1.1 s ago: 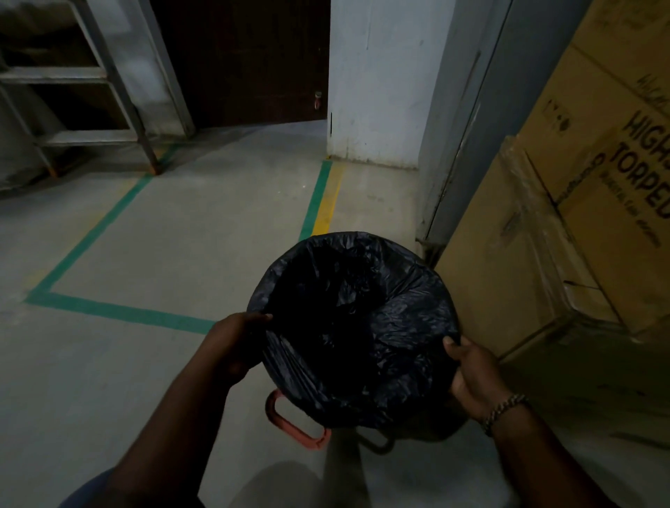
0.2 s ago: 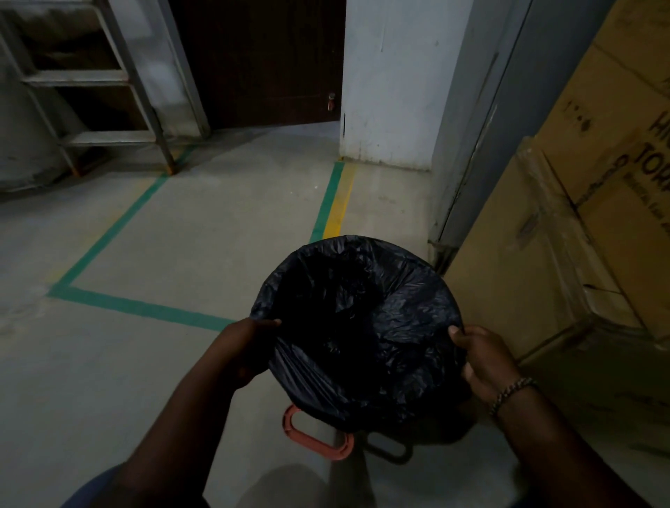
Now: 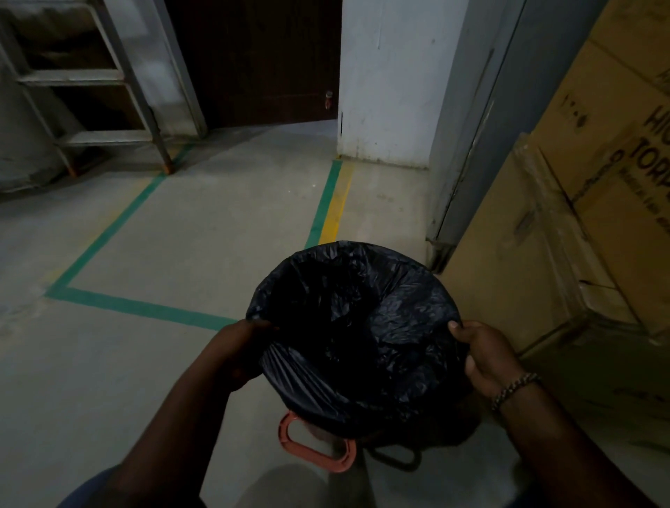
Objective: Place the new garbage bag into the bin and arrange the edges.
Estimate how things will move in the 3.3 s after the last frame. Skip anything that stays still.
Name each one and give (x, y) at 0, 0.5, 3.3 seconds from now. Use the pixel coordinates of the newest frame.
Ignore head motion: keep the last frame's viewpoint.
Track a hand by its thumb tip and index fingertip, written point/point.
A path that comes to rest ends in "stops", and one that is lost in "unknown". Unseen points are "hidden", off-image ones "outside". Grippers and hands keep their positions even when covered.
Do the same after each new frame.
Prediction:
black garbage bag: (356, 338) (351, 356) (351, 348)
round bin with red handle: (356, 348) (351, 363) (351, 366)
left hand: (277, 333)/(276, 330) (265, 343)/(257, 351) (316, 348)/(314, 354)
right hand: (447, 325)/(438, 326) (445, 367)/(431, 354) (357, 359)/(354, 349)

